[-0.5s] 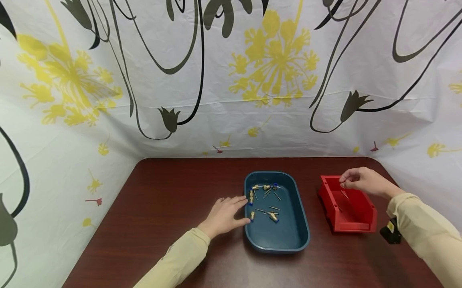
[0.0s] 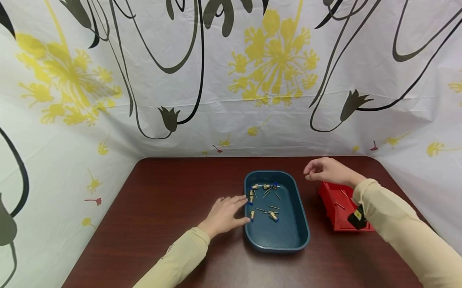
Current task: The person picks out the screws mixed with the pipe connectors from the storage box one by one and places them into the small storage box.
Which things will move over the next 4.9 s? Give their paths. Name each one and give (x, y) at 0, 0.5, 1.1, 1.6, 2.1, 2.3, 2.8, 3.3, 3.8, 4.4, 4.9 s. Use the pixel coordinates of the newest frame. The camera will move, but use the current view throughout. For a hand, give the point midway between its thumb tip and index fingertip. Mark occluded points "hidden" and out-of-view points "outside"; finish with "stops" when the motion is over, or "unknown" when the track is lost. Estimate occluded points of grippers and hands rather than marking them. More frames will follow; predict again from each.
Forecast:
thin metal screw: (260, 210) (260, 210) (260, 210) (260, 210) (258, 209) (258, 209) (258, 209) (258, 208) (258, 203) (267, 191) (277, 185)
right hand: (310, 177) (275, 188) (263, 202) (264, 206) (262, 209) (262, 209) (262, 209) (262, 208) (263, 201) (272, 190) (281, 184)

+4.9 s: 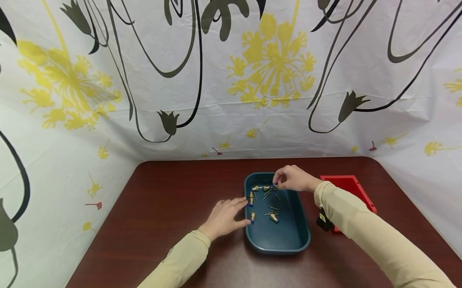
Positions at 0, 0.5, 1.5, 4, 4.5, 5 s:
thin metal screw: (276, 186) (289, 181) (322, 173) hidden hidden hidden
right hand: (280, 185) (294, 181) (326, 175) (293, 178) (271, 186) (270, 197)

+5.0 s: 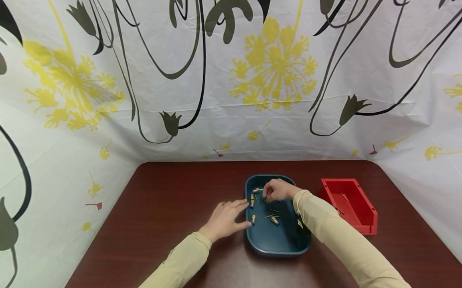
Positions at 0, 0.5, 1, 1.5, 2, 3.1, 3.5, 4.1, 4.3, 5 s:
thin metal screw: (274, 210) (274, 210) (271, 210) (271, 211) (268, 209) (276, 198) (286, 190) (306, 185) (315, 184) (341, 186)
right hand: (271, 199) (274, 207) (273, 210) (272, 210) (271, 208) (280, 196) (292, 190) (311, 185) (320, 184) (346, 186)

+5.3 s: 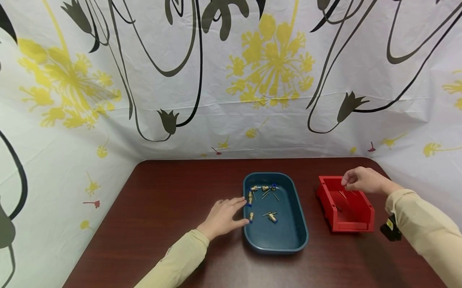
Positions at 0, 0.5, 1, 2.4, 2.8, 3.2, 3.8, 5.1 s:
thin metal screw: (344, 188) (340, 208) stops
thin metal screw: (267, 214) (267, 214) (267, 214) (267, 214) (267, 214) (263, 214) (263, 213) (268, 193)
right hand: (349, 188) (351, 192) (322, 180) (270, 209) (270, 213) (270, 214) (268, 213) (275, 193)

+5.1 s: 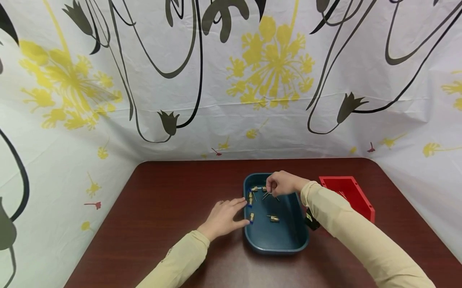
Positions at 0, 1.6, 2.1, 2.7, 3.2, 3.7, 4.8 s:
thin metal screw: (269, 194) (321, 179) (335, 179) (342, 189) (335, 193) stops
right hand: (275, 193) (325, 179) (341, 181) (348, 188) (342, 188) (314, 180) (273, 212)

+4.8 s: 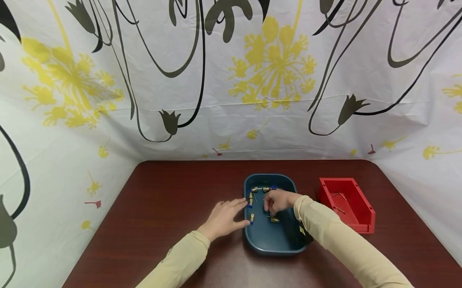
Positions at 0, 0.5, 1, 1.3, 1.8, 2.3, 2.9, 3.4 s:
thin metal screw: (271, 217) (271, 217) (269, 216) (268, 216) (267, 216) (267, 212) (267, 200) (275, 191)
right hand: (274, 213) (273, 217) (273, 215) (273, 216) (273, 215) (273, 211) (274, 201) (281, 191)

